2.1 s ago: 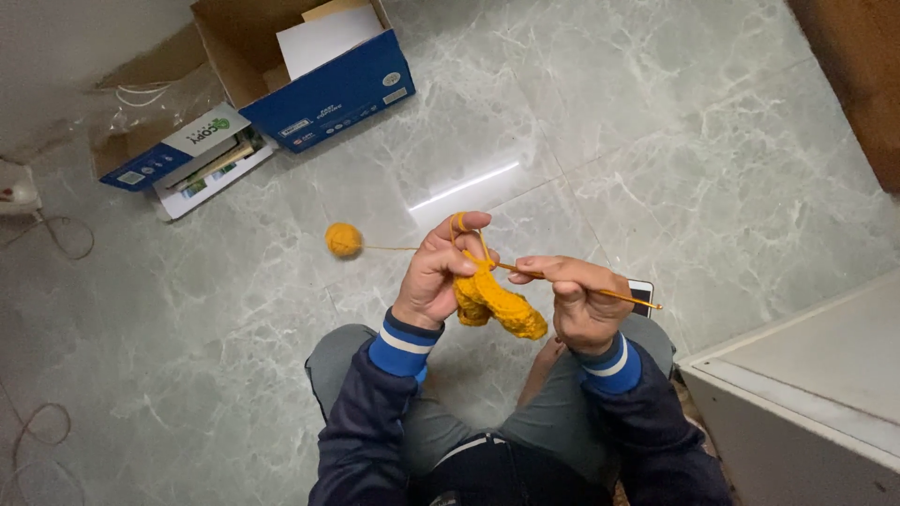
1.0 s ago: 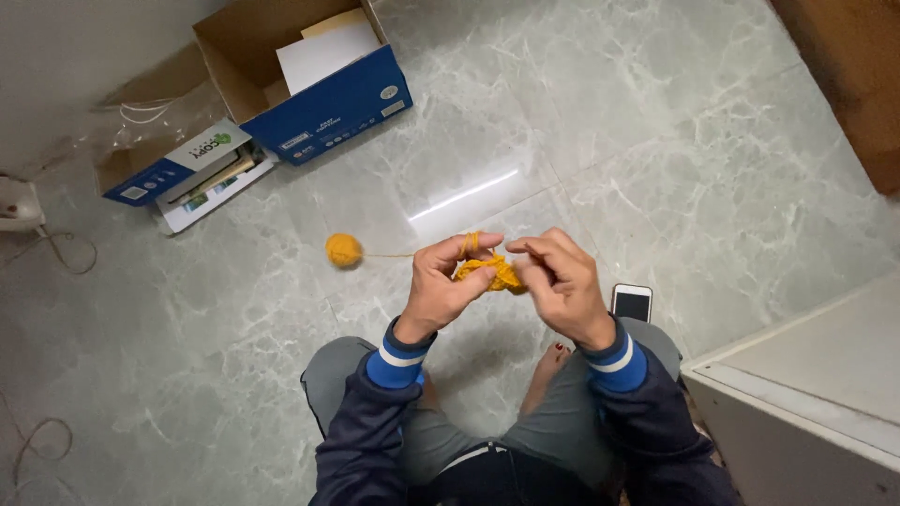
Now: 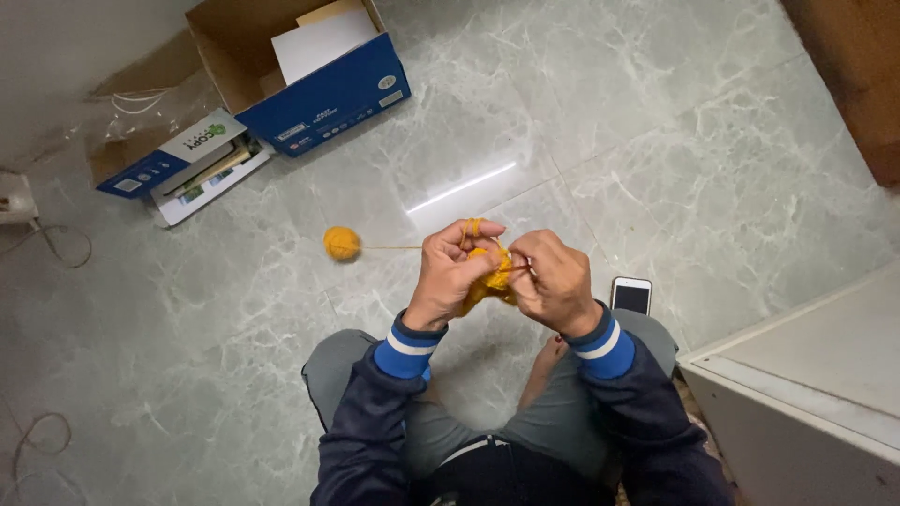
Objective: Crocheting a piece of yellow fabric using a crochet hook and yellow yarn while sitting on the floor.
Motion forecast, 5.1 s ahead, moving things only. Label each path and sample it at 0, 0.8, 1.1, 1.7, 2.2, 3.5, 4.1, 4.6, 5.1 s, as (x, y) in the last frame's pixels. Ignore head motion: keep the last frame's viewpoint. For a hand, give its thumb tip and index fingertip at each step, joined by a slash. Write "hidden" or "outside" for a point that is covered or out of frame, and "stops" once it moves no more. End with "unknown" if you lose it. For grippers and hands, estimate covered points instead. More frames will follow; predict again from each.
yellow crocheted fabric: (491, 277) (499, 283) (502, 275) (503, 276) (499, 277) (505, 247) (494, 259) (496, 268) (506, 277)
gold crochet hook: (526, 267) (549, 252) (599, 256) (571, 267) (571, 261) (568, 243) (540, 266) (534, 257) (608, 240)
left hand: (500, 256)/(499, 230) (497, 255)/(494, 237) (497, 251)/(497, 232) (497, 252)/(496, 235) (494, 254)/(496, 239) (516, 259)/(503, 223) (512, 258)/(514, 234) (498, 262)/(510, 249) (496, 249)/(492, 230)
right hand: (518, 250)/(506, 251) (537, 242)/(521, 236) (606, 254)/(568, 245) (559, 261)/(539, 254) (563, 254)/(539, 253) (563, 235)/(546, 232) (523, 252)/(510, 252) (530, 249)/(519, 250) (628, 233)/(586, 231)

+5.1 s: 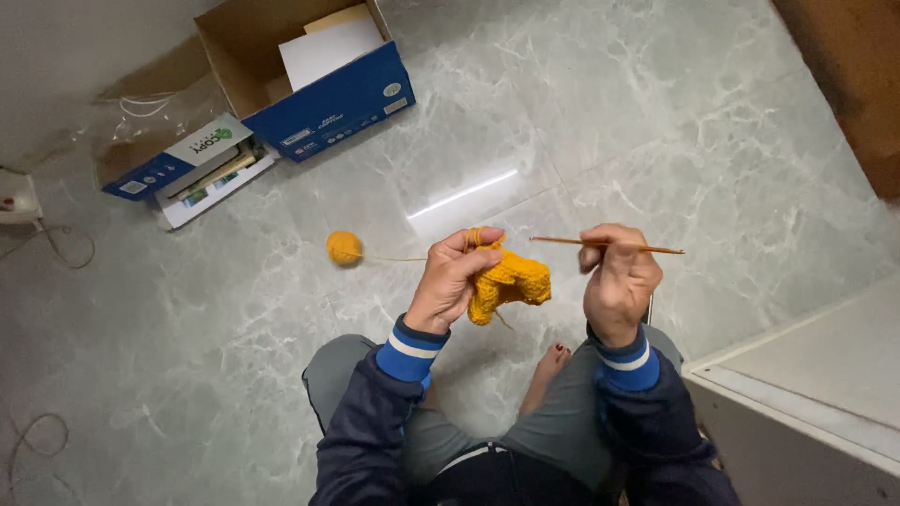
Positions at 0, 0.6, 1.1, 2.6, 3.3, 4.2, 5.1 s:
yellow crocheted fabric: (506, 281) (508, 285) (507, 284) (535, 262) (497, 280) (522, 283) (518, 274)
gold crochet hook: (607, 245) (567, 262) (567, 264) (577, 245) (533, 296) (581, 244) (571, 276)
left hand: (497, 253)/(494, 235) (494, 255)/(494, 238) (496, 256)/(495, 239) (515, 259)/(512, 240) (501, 266)/(438, 191) (507, 276)/(477, 204) (507, 263)/(487, 210)
right hand: (628, 237)/(586, 235) (565, 256)/(543, 253) (564, 257)/(542, 253) (577, 245)/(573, 234) (497, 277)/(500, 268) (593, 238)/(575, 242) (542, 266)/(537, 259)

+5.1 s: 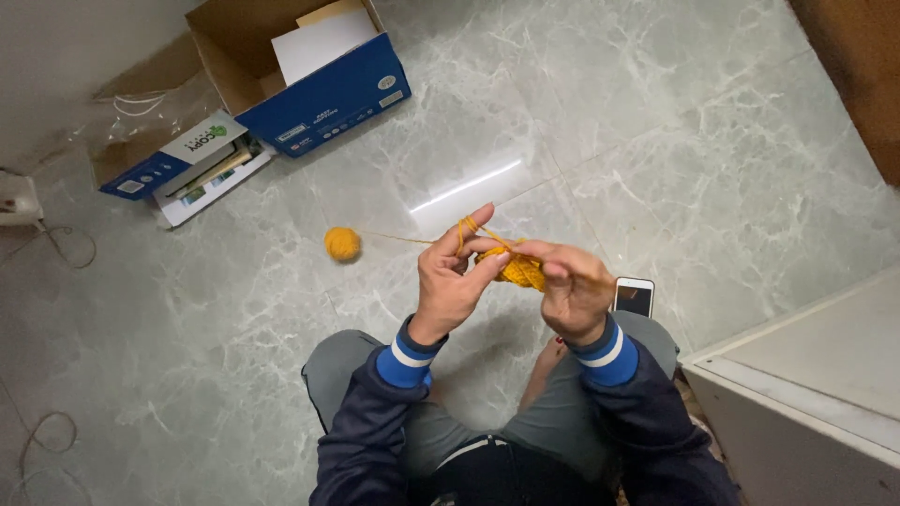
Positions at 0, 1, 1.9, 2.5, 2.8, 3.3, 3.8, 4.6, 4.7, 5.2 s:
yellow crocheted fabric: (516, 270) (516, 264) (502, 285) (508, 278) (512, 277) (535, 298) (519, 278) (497, 283) (495, 286) (484, 311)
gold crochet hook: (570, 271) (574, 275) (530, 271) (585, 260) (551, 258) (574, 244) (577, 269) (583, 268) (584, 271) (574, 262)
left hand: (505, 259)/(484, 205) (503, 255)/(480, 202) (508, 265)/(481, 202) (492, 257)/(486, 231) (512, 265)/(499, 236) (469, 236)/(458, 244) (510, 269)/(434, 189) (490, 262)/(446, 179) (487, 267)/(454, 181) (482, 288)/(491, 210)
right hand: (540, 262)/(535, 254) (558, 265)/(545, 259) (506, 269)/(507, 255) (589, 257)/(566, 254) (537, 250)/(528, 247) (582, 230)/(566, 241) (550, 259)/(541, 249) (572, 265)/(557, 253) (570, 268)/(556, 259) (575, 259)/(554, 258)

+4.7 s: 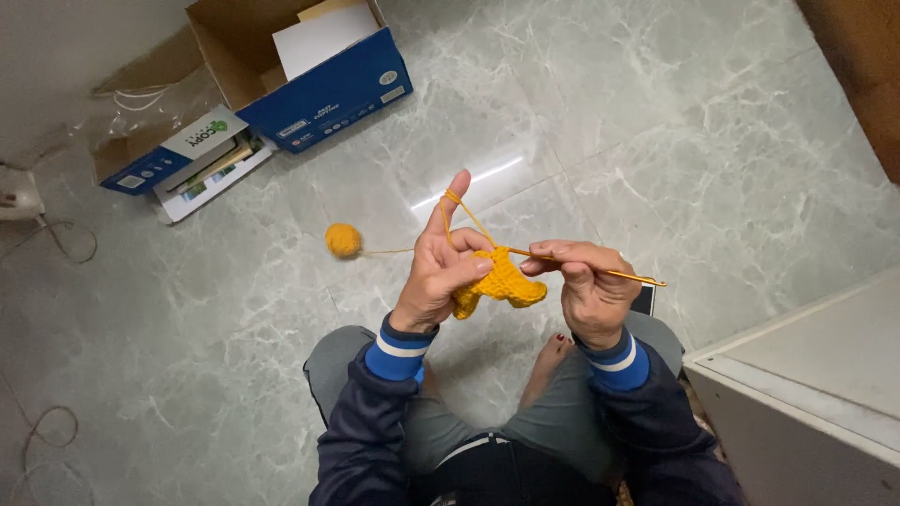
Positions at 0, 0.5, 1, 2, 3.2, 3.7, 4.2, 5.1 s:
yellow crocheted fabric: (498, 282) (487, 308) (488, 312) (509, 284) (509, 280) stops
gold crochet hook: (588, 267) (578, 257) (577, 266) (562, 249) (590, 245) (544, 282) (584, 279) (529, 265)
left hand: (490, 263)/(457, 177) (485, 284)/(493, 206) (479, 283)/(497, 215) (519, 269)/(492, 197) (504, 268)/(492, 210) (509, 260)/(486, 206) (510, 269)/(490, 206) (505, 253)/(477, 203)
right hand: (574, 264)/(560, 255) (579, 255)/(558, 254) (574, 266)/(556, 260) (564, 246)/(543, 240) (580, 237)/(567, 241) (511, 262)/(517, 254) (559, 272)/(542, 255) (503, 253)/(507, 245)

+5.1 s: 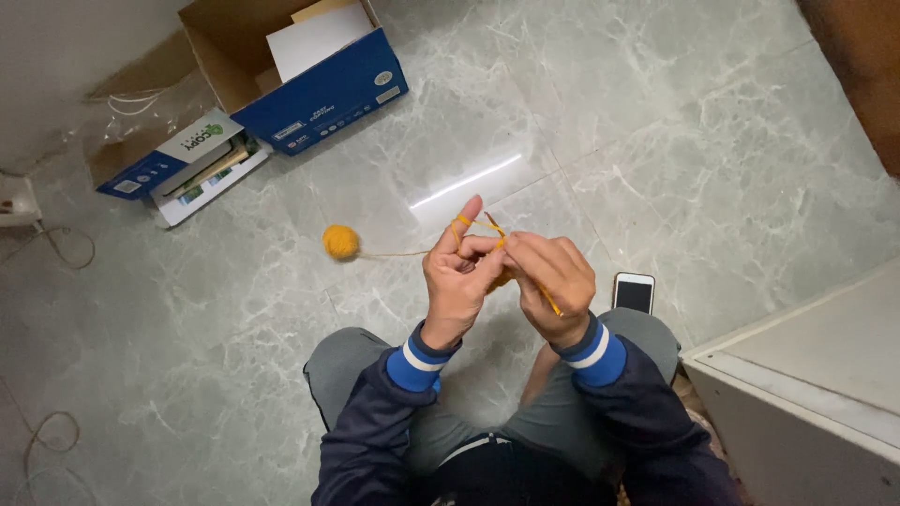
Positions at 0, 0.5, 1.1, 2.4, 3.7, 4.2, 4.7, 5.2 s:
yellow crocheted fabric: (502, 274) (512, 265) (516, 277) (519, 292) (487, 297) (482, 321) (481, 318) (517, 277)
gold crochet hook: (525, 264) (575, 277) (548, 260) (570, 260) (576, 277) (569, 286) (566, 296) (565, 244)
left hand: (502, 253)/(472, 202) (499, 261)/(487, 216) (512, 265)/(487, 203) (454, 282)/(472, 205) (483, 271)/(471, 193) (471, 277)/(490, 220) (487, 286)/(502, 221) (516, 268)/(482, 197)
right hand: (498, 252)/(503, 244) (547, 263)/(539, 248) (544, 255)/(534, 249) (570, 255)/(554, 254) (565, 276)/(551, 268) (559, 285)/(544, 276) (540, 299)/(533, 287) (571, 234)/(551, 241)

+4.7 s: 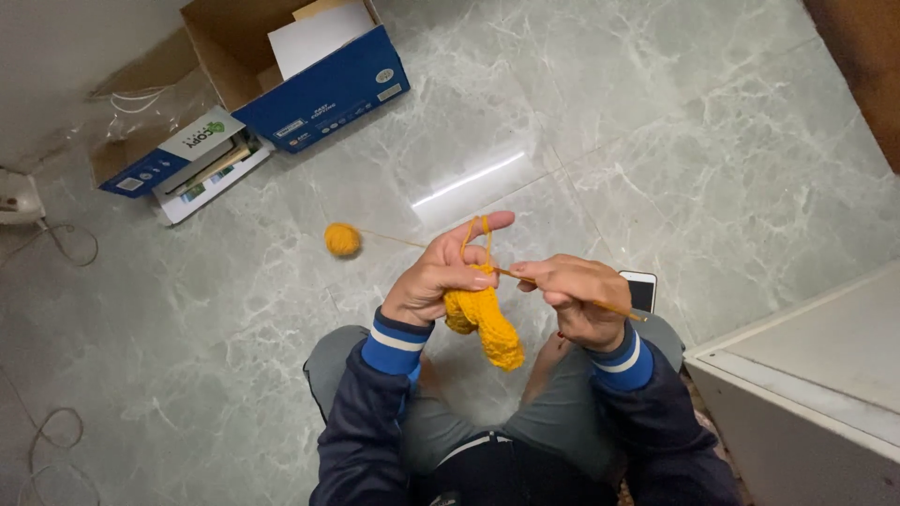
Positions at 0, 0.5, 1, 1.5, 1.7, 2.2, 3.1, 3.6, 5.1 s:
yellow crocheted fabric: (484, 315) (520, 274) (512, 278) (522, 268) (522, 274) (512, 267) (517, 276) (526, 278) (513, 287)
gold crochet hook: (570, 294) (569, 242) (538, 270) (572, 234) (582, 233) (562, 269) (592, 245) (568, 244) (598, 260)
left hand: (490, 283)/(505, 218) (519, 265)/(485, 194) (523, 265)/(481, 193) (517, 266)/(502, 208) (514, 267)/(501, 212) (504, 255)/(494, 212) (506, 265)/(499, 232) (524, 260)/(465, 185) (508, 265)/(470, 182)
right hand: (544, 297)/(537, 285) (575, 232)/(555, 238) (509, 263)/(514, 255) (590, 220)/(569, 225) (597, 224)/(576, 231) (539, 263)/(529, 252) (605, 242)/(578, 250) (565, 238)/(545, 238) (598, 257)/(570, 260)

